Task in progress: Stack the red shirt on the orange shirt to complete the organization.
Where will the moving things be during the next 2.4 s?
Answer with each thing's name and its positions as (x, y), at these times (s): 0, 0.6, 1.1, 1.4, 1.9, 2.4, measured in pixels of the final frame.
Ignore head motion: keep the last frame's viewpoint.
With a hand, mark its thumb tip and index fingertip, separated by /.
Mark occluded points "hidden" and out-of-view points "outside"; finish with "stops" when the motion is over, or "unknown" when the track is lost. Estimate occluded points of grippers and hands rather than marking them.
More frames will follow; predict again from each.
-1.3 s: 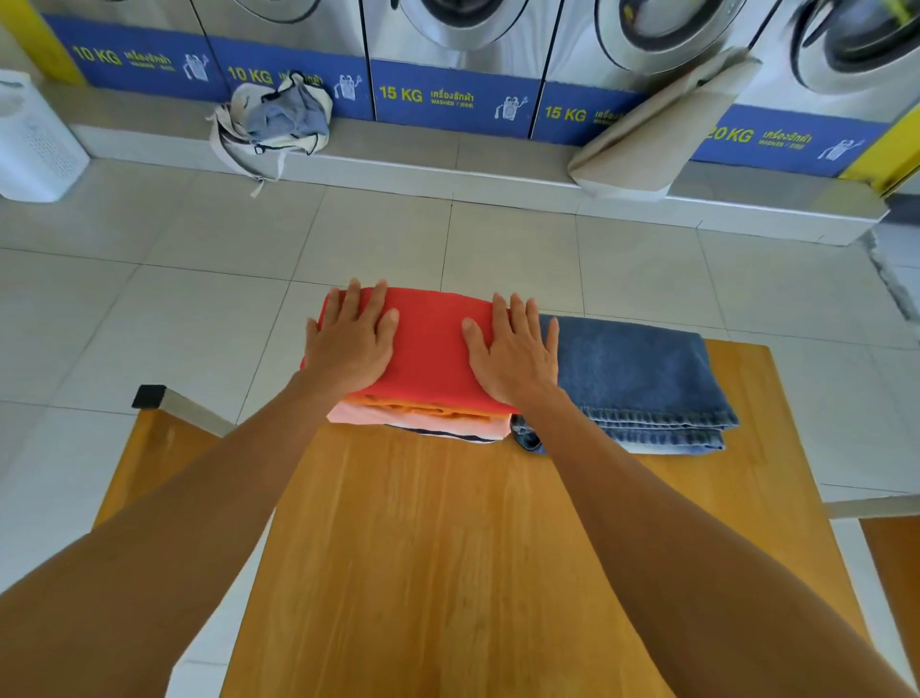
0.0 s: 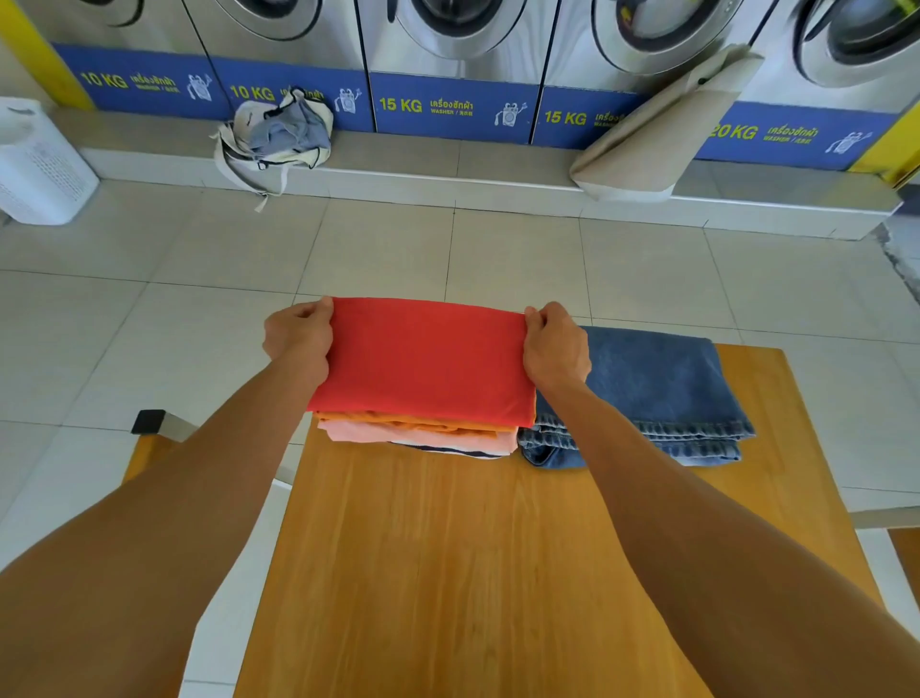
left hand: (324, 294)/(321, 303) (346, 329)/(325, 310) (303, 360)/(305, 378) (291, 369)/(309, 385) (369, 324)/(372, 293) (411, 349)/(394, 311)
right hand: (536, 307)/(537, 331) (511, 341)/(535, 375) (514, 384)/(525, 419) (533, 393)/(526, 439) (430, 333)/(442, 292) (433, 354)/(460, 314)

